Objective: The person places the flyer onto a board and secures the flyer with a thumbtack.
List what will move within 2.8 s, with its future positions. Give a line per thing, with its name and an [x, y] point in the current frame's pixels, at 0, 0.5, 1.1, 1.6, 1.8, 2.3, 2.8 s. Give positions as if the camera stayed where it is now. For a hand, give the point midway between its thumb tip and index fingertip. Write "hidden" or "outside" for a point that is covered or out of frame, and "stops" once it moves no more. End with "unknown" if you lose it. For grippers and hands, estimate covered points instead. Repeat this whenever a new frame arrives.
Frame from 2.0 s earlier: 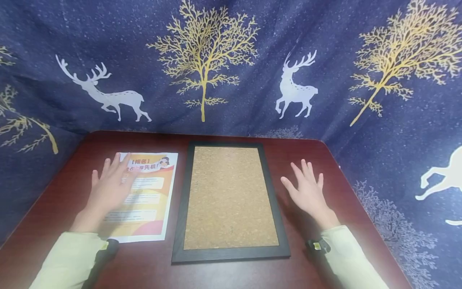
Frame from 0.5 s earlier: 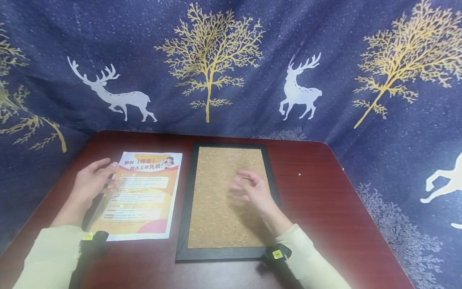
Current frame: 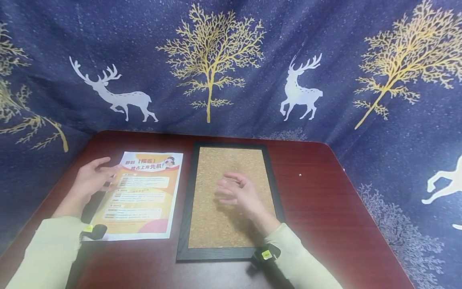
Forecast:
left hand: [111, 162] [112, 162] [114, 164] [115, 165] [115, 166] [114, 167] [118, 170]
right hand: [222, 179] [211, 181] [200, 184] [192, 187] [188, 188] [181, 190] [176, 190]

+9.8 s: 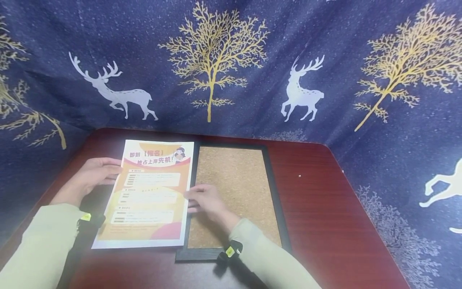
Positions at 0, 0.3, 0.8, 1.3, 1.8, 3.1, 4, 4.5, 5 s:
orange and white printed flyer: [150, 191] [154, 190] [161, 190] [168, 190] [173, 189] [186, 189] [197, 190] [205, 190] [211, 190]
left hand: [121, 168] [124, 167] [128, 166] [136, 167] [140, 166] [153, 165] [165, 165] [172, 166] [179, 167]
right hand: [183, 196] [185, 195] [192, 195] [200, 195] [206, 194] [219, 193] [231, 193] [237, 194] [243, 194]

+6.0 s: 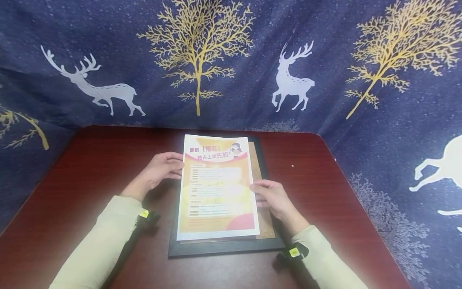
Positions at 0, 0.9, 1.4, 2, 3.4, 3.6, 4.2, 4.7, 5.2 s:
orange and white printed flyer: [217, 185] [227, 183] [228, 182] [227, 183] stops
left hand: [183, 163] [194, 161] [194, 160] [193, 161] [193, 161] [193, 160] [191, 160] [190, 162] [192, 168]
right hand: [249, 188] [260, 185] [260, 184] [258, 184] [258, 183] [259, 183] [260, 182] [267, 180] [284, 174]

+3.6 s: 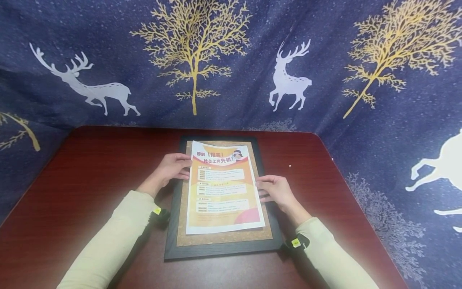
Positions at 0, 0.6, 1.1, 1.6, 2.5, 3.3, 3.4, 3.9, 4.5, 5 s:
left hand: [190, 161] [187, 161] [186, 162] [188, 169] [204, 197] stops
right hand: [256, 183] [257, 182] [265, 180] [281, 174] [290, 169] stops

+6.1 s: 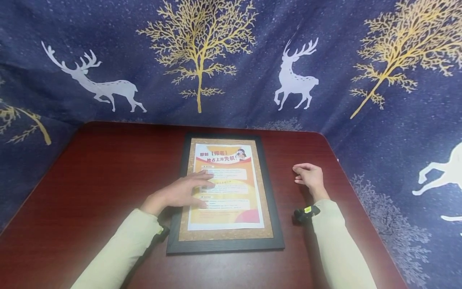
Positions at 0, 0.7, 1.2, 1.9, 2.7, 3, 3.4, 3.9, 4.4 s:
small metal thumbtack: hidden hidden hidden [263, 164] [254, 160] [248, 160] [240, 159] [237, 159] [235, 158]
right hand: [295, 167] [294, 167] [291, 165] [265, 161] [255, 161] [250, 160] [242, 160] [238, 158] [236, 156]

